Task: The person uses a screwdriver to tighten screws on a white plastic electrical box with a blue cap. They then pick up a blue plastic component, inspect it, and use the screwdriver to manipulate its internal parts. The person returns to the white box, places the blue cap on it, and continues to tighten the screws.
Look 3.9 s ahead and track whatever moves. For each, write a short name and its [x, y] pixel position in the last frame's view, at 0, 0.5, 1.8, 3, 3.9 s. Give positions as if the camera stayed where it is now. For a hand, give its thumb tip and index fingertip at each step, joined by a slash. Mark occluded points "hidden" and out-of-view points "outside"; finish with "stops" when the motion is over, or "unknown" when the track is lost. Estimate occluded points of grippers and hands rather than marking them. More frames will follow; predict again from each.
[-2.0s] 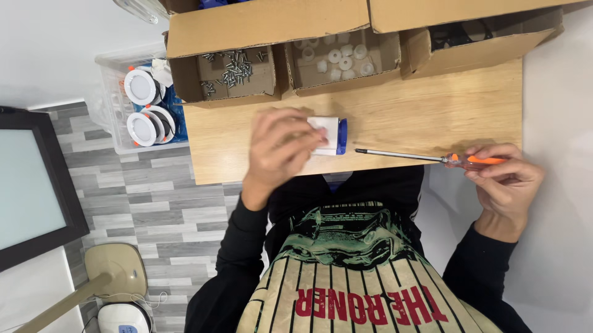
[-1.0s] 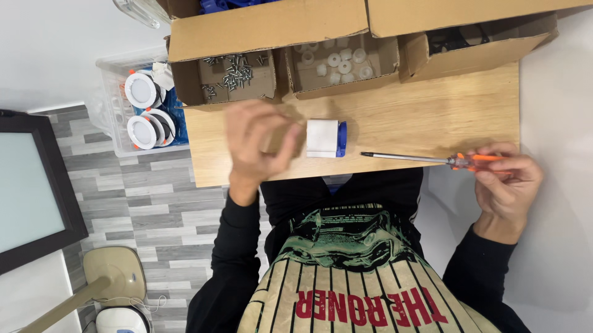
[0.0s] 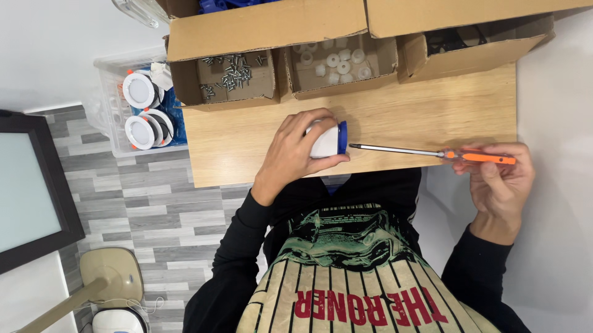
orange-handled screwdriver: [438, 154] [438, 159] [429, 157] [426, 163] [425, 163]
left hand: [348, 157]/[333, 123] [351, 160]/[337, 143] [347, 156]/[349, 142] stops
right hand: [486, 163]/[488, 153] [495, 162]/[495, 156] [467, 164]/[473, 152] [465, 154]/[454, 155] [458, 163]/[457, 155]

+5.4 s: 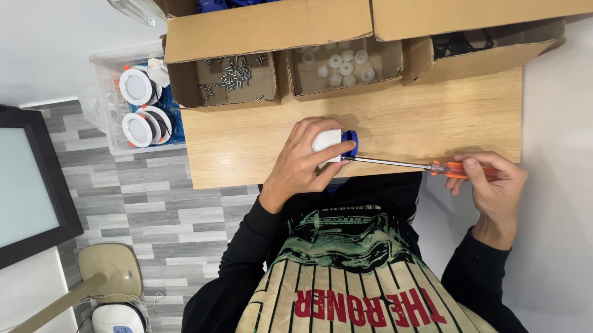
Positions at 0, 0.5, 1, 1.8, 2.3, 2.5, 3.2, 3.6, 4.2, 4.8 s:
right hand: [466, 160]/[457, 159] [454, 173]/[467, 162] [463, 167]/[463, 157] [463, 167]/[467, 160] [472, 155]/[461, 156] [463, 167]/[466, 158] [463, 171]/[464, 162] [455, 176]/[467, 164] [459, 177]/[465, 169] [459, 180]/[467, 183]

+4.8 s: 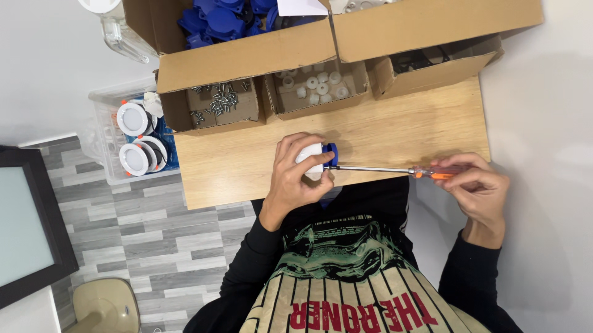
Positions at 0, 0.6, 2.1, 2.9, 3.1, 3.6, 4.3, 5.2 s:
orange-handled screwdriver: [409, 171] [415, 172] [425, 159] [415, 161] [414, 161] [412, 162] [408, 165] [403, 165]
left hand: [326, 168]/[331, 157] [324, 173]/[321, 170] [335, 173]/[320, 138] [331, 165]/[326, 150] [331, 165]/[328, 149] [331, 166]/[330, 150] [328, 165]/[333, 151] [331, 163]/[337, 149]
right hand: [436, 183]/[444, 185] [443, 184]/[454, 189] [470, 162]/[474, 155] [458, 163]/[460, 157] [456, 163]/[460, 157] [453, 161]/[457, 156] [445, 165]/[445, 159] [433, 162]/[432, 151]

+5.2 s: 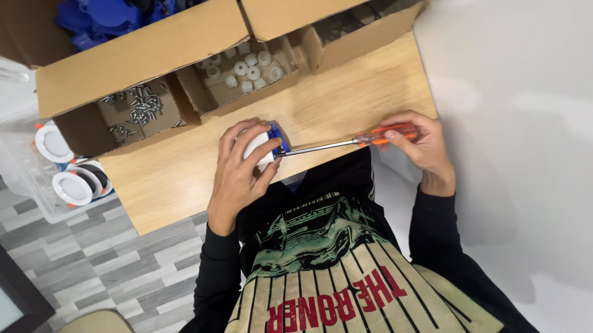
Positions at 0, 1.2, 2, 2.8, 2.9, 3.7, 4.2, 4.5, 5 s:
orange-handled screwdriver: [355, 142] [348, 144] [345, 141] [352, 155] [352, 154] [352, 156] [354, 147] [355, 149] [363, 147]
white plastic electrical box: [261, 149] [260, 147] [252, 147] [251, 167] [252, 167] [254, 167] [253, 163] stops
blue socket cap with black core: [279, 139] [279, 140] [272, 140] [272, 160] [273, 159] [274, 159] [273, 155] [274, 153] [269, 154]
left hand: [279, 157]/[281, 141] [280, 154]/[281, 140] [270, 153]/[274, 141] [271, 170]/[274, 159] [272, 170]/[274, 160] [272, 169]/[276, 160] [270, 167]/[275, 158] [273, 164]/[276, 156] [277, 162]/[275, 165]
right hand: [383, 133]/[381, 121] [384, 128]/[371, 122] [374, 128]/[370, 130] [383, 153]/[385, 144] [382, 157]/[388, 146] [390, 144]/[379, 131] [388, 148]/[394, 143] [389, 151]/[397, 152] [399, 150]/[407, 152]

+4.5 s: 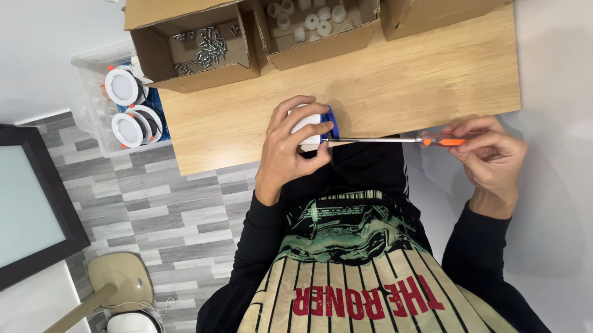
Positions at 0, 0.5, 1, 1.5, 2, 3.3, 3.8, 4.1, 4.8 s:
orange-handled screwdriver: [414, 140] [425, 137] [426, 89] [396, 70] [380, 70] stops
blue socket cap with black core: [330, 124] [326, 123] [328, 127] [329, 124] [321, 124] [325, 126] [360, 110] [390, 46] hidden
black rubber gasket: hidden hidden hidden hidden hidden hidden [380, 109] [454, 33] hidden
left hand: [325, 137]/[330, 129] [331, 135]/[329, 137] [210, 53]/[198, 69] [341, 159]/[339, 96] [340, 150]/[335, 102] [344, 159]/[339, 121] [378, 158]/[379, 115] [418, 100]/[404, 27] unknown
right hand: [452, 149]/[461, 151] [466, 149]/[475, 152] [464, 101]/[474, 107] [428, 75]/[435, 63] [407, 78]/[414, 64] [389, 86]/[391, 76] [378, 80]/[380, 75] [521, 14]/[501, 20] outside

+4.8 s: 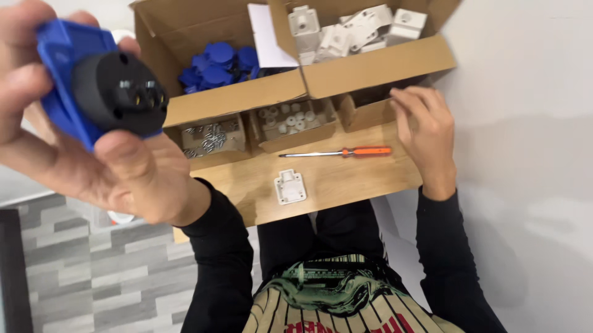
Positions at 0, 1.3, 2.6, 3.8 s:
orange-handled screwdriver: [339, 153] [342, 68] [356, 50] [328, 67]
blue socket cap with black core: [100, 85] [130, 108] [167, 64] [192, 59]
left hand: [97, 153]/[40, 99] [82, 108]/[131, 84] [135, 55]/[182, 49] [164, 24]/[210, 35]
right hand: [399, 99]/[394, 92] [338, 72]/[329, 55] [363, 31]/[351, 28] [341, 40]/[312, 59]

